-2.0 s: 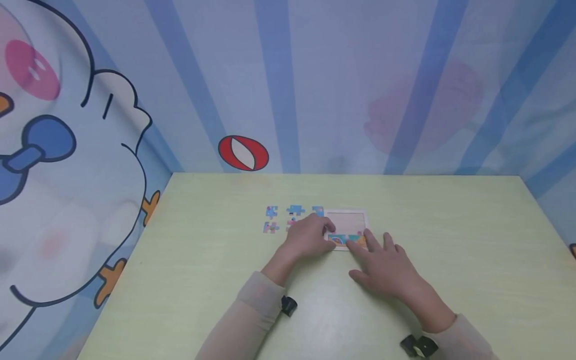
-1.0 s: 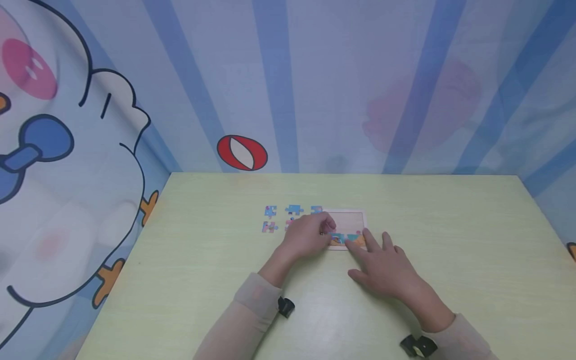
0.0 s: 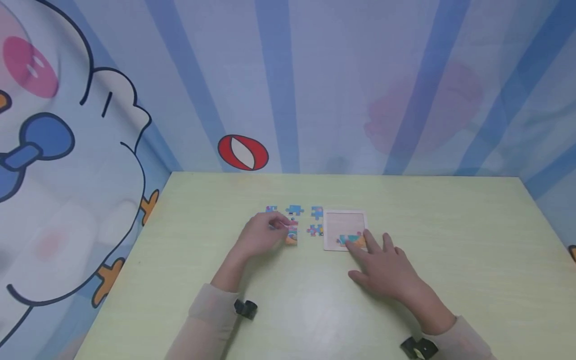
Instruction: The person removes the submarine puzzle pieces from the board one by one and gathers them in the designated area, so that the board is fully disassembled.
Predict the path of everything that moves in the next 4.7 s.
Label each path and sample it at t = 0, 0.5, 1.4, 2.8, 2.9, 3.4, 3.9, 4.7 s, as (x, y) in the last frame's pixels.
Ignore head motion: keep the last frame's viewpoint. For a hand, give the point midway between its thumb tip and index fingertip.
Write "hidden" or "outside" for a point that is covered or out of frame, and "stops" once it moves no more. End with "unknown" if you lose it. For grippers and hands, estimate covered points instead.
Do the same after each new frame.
blue and orange corner puzzle piece: (292, 237) (269, 241) stops
left hand: (289, 224) (267, 226) (272, 223) (333, 232) (336, 233) (338, 236) (338, 236) (333, 232)

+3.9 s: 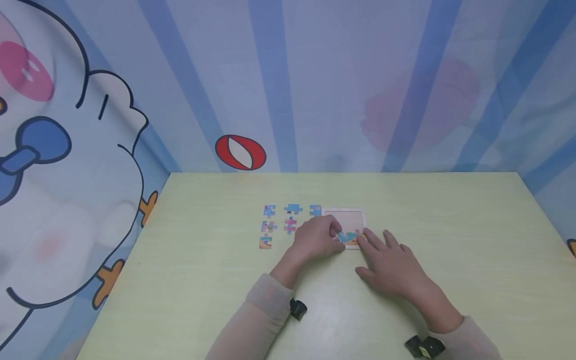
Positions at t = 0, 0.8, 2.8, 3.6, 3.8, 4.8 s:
mostly blue edge puzzle piece: (345, 238) (343, 238) (289, 241) hidden hidden (288, 241)
left hand: (337, 235) (331, 230) (282, 229) (302, 228) (309, 228) (347, 227)

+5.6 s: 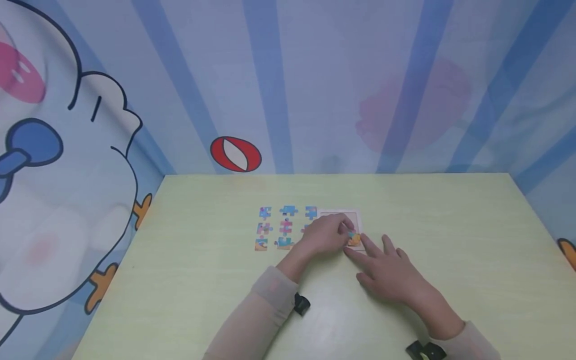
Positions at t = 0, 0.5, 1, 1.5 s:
mostly orange corner puzzle piece: (354, 239) (346, 236) (314, 236) hidden
left hand: (344, 228) (337, 224) (309, 225) unknown

